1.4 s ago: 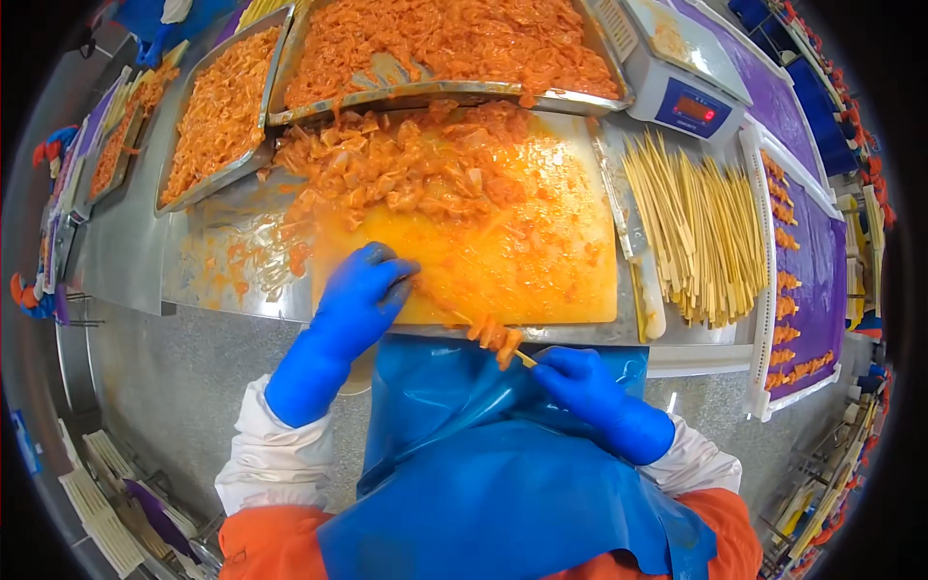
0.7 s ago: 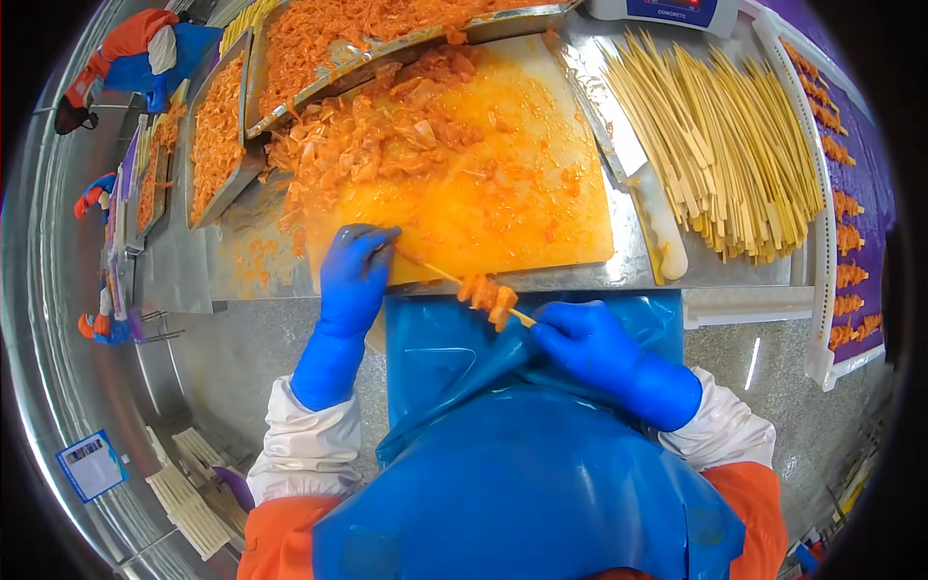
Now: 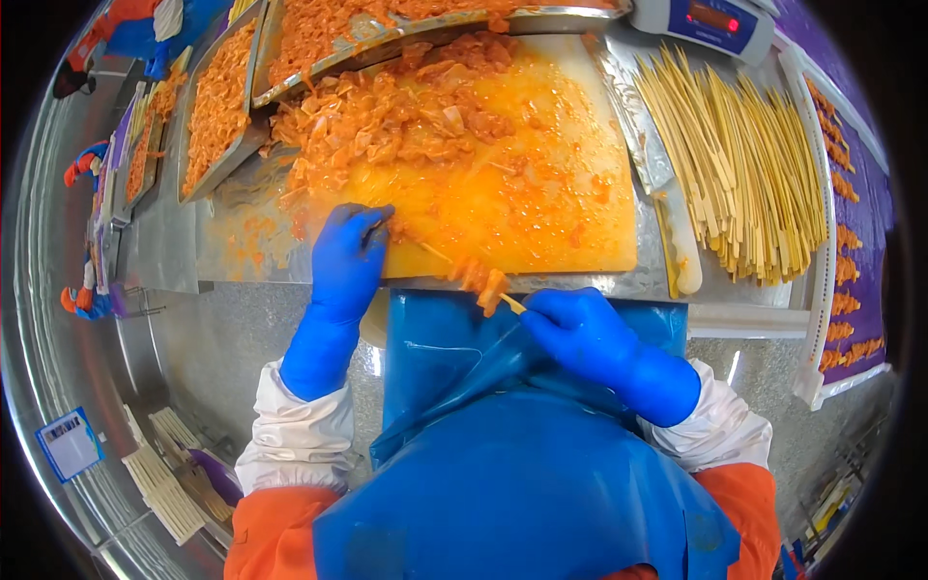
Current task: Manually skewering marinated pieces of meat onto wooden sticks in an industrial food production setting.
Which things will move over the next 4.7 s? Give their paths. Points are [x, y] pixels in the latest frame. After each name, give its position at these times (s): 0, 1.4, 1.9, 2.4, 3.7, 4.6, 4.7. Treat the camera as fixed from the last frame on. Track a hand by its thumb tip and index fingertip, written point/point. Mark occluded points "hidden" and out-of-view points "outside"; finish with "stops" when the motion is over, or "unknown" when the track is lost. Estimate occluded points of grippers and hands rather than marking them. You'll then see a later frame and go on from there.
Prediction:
wooden skewer with meat: [468, 275] [426, 264] [433, 259] [476, 268] [479, 214] [438, 192] [438, 192]
marinated meat piece: [396, 229] [378, 234] [379, 216] [427, 229] [464, 199] [425, 181] [425, 181]
left hand: [377, 228]/[385, 208] [354, 230]/[358, 215] [350, 205]/[372, 176] [389, 211]/[391, 197] [349, 207]/[373, 174] [393, 150]/[417, 168] [391, 156]/[419, 162]
right hand: [524, 320]/[527, 319] [483, 312]/[485, 309] [490, 317]/[489, 323] [527, 322]/[525, 322] [517, 282]/[507, 286] [501, 272]/[496, 271] [501, 273]/[496, 271]

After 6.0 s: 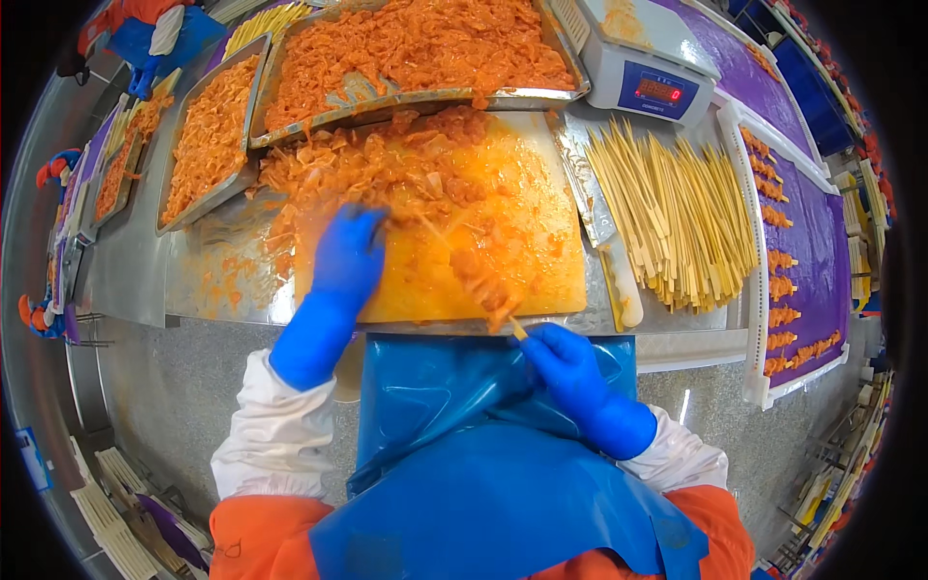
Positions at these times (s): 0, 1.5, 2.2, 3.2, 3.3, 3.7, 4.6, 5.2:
wooden skewer with meat: [476, 275] [437, 303] [432, 303] [416, 289] [420, 293] [419, 296] [431, 298] [423, 293]
left hand: [382, 229]/[383, 210] [351, 271]/[358, 257] [365, 266]/[365, 254] [344, 251]/[353, 238] [341, 253]/[352, 240] [346, 255]/[356, 241] [368, 254]/[376, 239] [367, 253]/[374, 239]
right hand: [527, 344]/[518, 347] [496, 350]/[494, 348] [493, 349]/[491, 347] [472, 339]/[472, 337] [476, 340]/[476, 339] [474, 340]/[475, 340] [484, 349]/[483, 345] [472, 345]/[471, 341]

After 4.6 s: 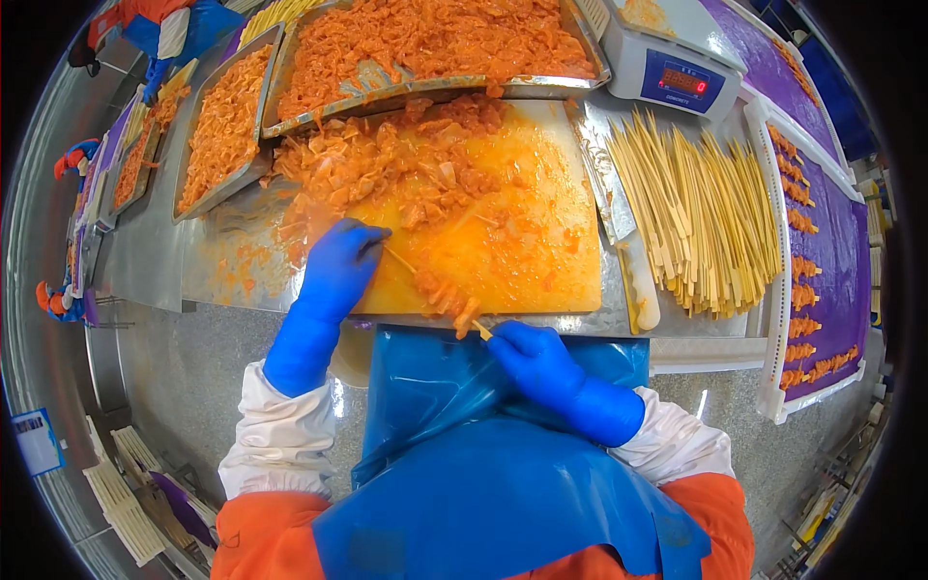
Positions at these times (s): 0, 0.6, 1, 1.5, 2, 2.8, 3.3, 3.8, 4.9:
wooden skewer with meat: [438, 293] [429, 289] [413, 275] [401, 263] [487, 298] [493, 308] [482, 306] [486, 280] [492, 286]
marinated meat piece: hidden hidden hidden hidden [458, 197] [417, 260] [428, 263] [448, 246] hidden
left hand: [375, 248]/[383, 232] [375, 246]/[382, 233] [376, 247]/[383, 233] [374, 247]/[384, 231] [447, 201]/[453, 188] [391, 260]/[396, 242] [415, 269]/[428, 251] [409, 229]/[413, 209] [415, 219]/[417, 206]
right hand: [490, 346]/[490, 342] [478, 342]/[478, 338] [455, 323]/[459, 329] [437, 307]/[439, 318] [536, 351]/[531, 351] [545, 363]/[540, 364] [536, 358]/[533, 358] [537, 348]/[530, 345] [540, 352]/[535, 351]

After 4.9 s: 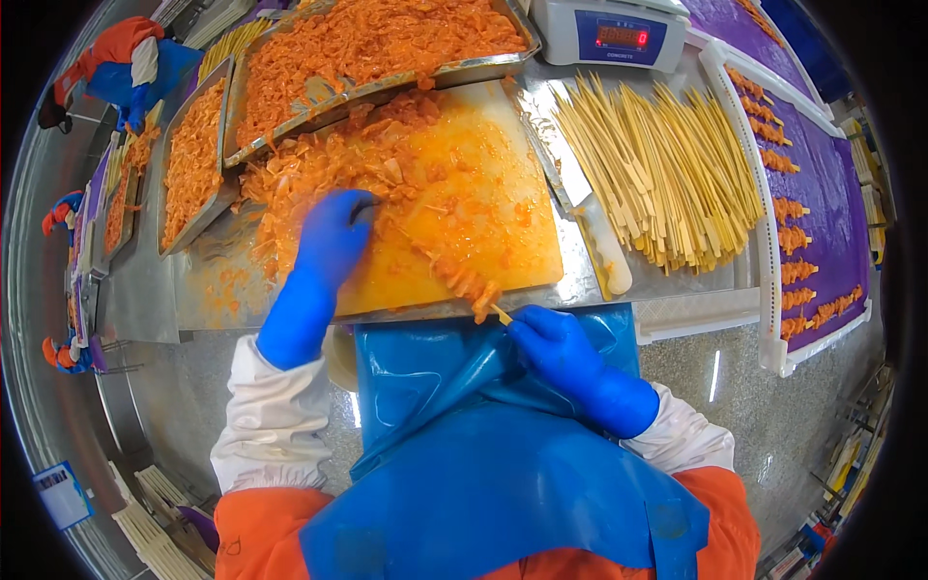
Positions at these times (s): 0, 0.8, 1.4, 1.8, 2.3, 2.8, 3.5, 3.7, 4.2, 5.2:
wooden skewer with meat: [454, 271] [431, 262] [431, 248] [498, 217] outside outside [517, 267] [501, 254] [478, 269] [484, 254]
left hand: [376, 218]/[377, 205] [384, 229]/[389, 215] [386, 231]/[391, 214] [382, 136]/[380, 118] [396, 129]/[395, 101] [397, 135]/[406, 122] [396, 241]/[407, 224] [399, 225]/[408, 201] [439, 245]/[442, 233] [473, 283]/[483, 261]
right hand: [513, 331]/[510, 331] [479, 313]/[479, 310] [483, 303]/[482, 302] [550, 284]/[539, 290] [631, 23]/[607, 19] [659, 48]/[627, 55] [566, 336]/[551, 345] [554, 325]/[539, 328] [526, 334]/[520, 340] [533, 341]/[519, 334]

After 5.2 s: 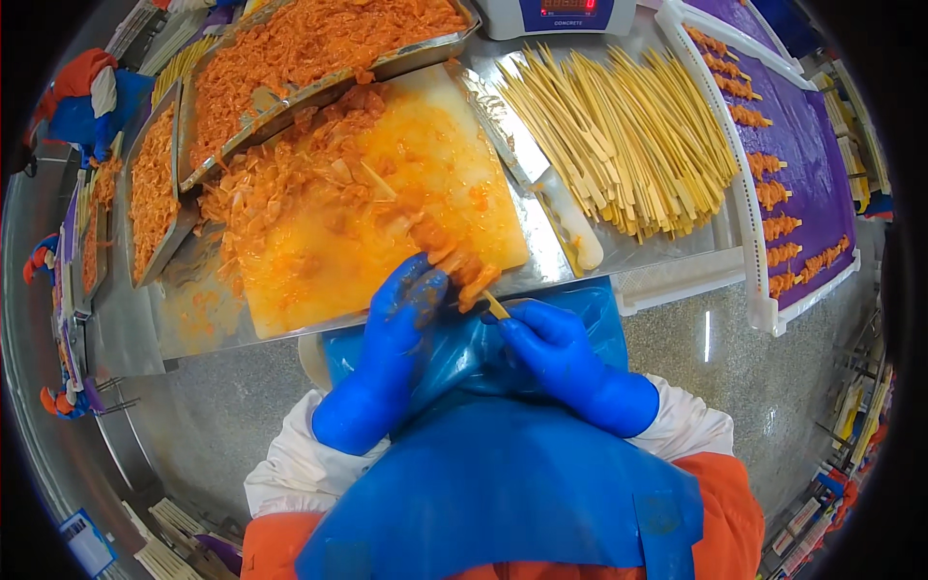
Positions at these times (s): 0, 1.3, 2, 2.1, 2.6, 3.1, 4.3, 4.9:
wooden skewer with meat: [439, 245] [433, 264] [427, 272] [423, 276] [410, 270] [472, 282] [504, 266] [388, 251]
left hand: [431, 277]/[441, 252] [407, 255]/[410, 239] [300, 245]/[300, 226] [284, 250]/[282, 231] [382, 267]/[396, 250] [382, 256]/[391, 233] [362, 262]/[363, 237] [371, 251]/[406, 238]
right hand: [503, 328]/[488, 323] [483, 326]/[478, 330] [493, 334]/[486, 337] [491, 337]/[485, 340] [472, 322]/[468, 327] [534, 340]/[525, 342] [553, 320]/[540, 324] [449, 322]/[446, 313]

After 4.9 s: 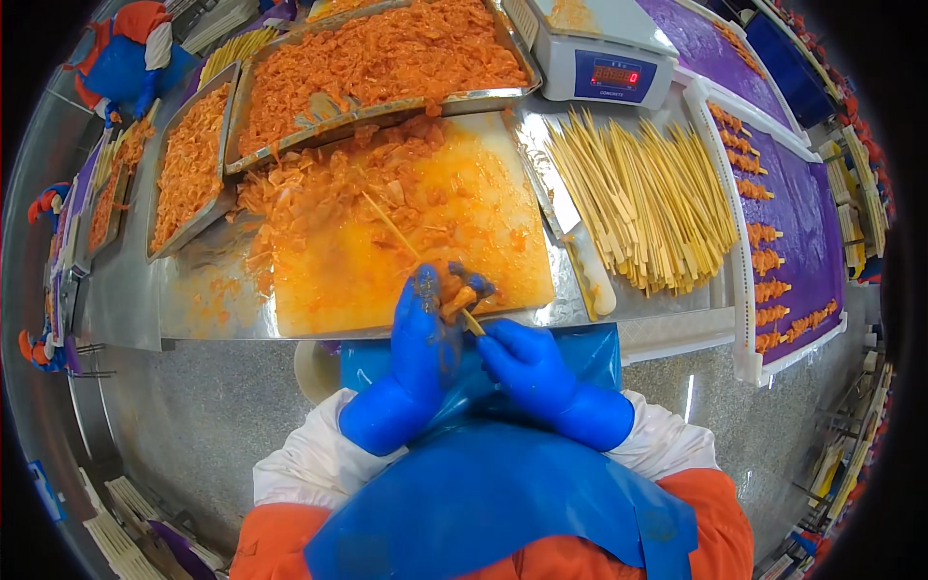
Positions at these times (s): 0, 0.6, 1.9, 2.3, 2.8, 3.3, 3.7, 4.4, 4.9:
wooden skewer with meat: [435, 274] [434, 263] [419, 276] [443, 285] [471, 326] [469, 326] [456, 316] [457, 315] [487, 344]
left hand: [419, 271]/[452, 265] [416, 270]/[441, 246] [395, 268]/[420, 242] [345, 261]/[358, 229] [400, 277]/[403, 262] [406, 281]/[406, 268] [411, 286]/[417, 271] [443, 312]/[447, 296] [410, 284]/[419, 269]
right hand: [479, 346]/[475, 338] [476, 332]/[469, 328] [466, 341]/[459, 342] [495, 349]/[484, 349] [526, 378]/[519, 382] [522, 381]/[516, 383] [506, 370]/[502, 374] [502, 365]/[497, 370] [543, 395]/[537, 397]

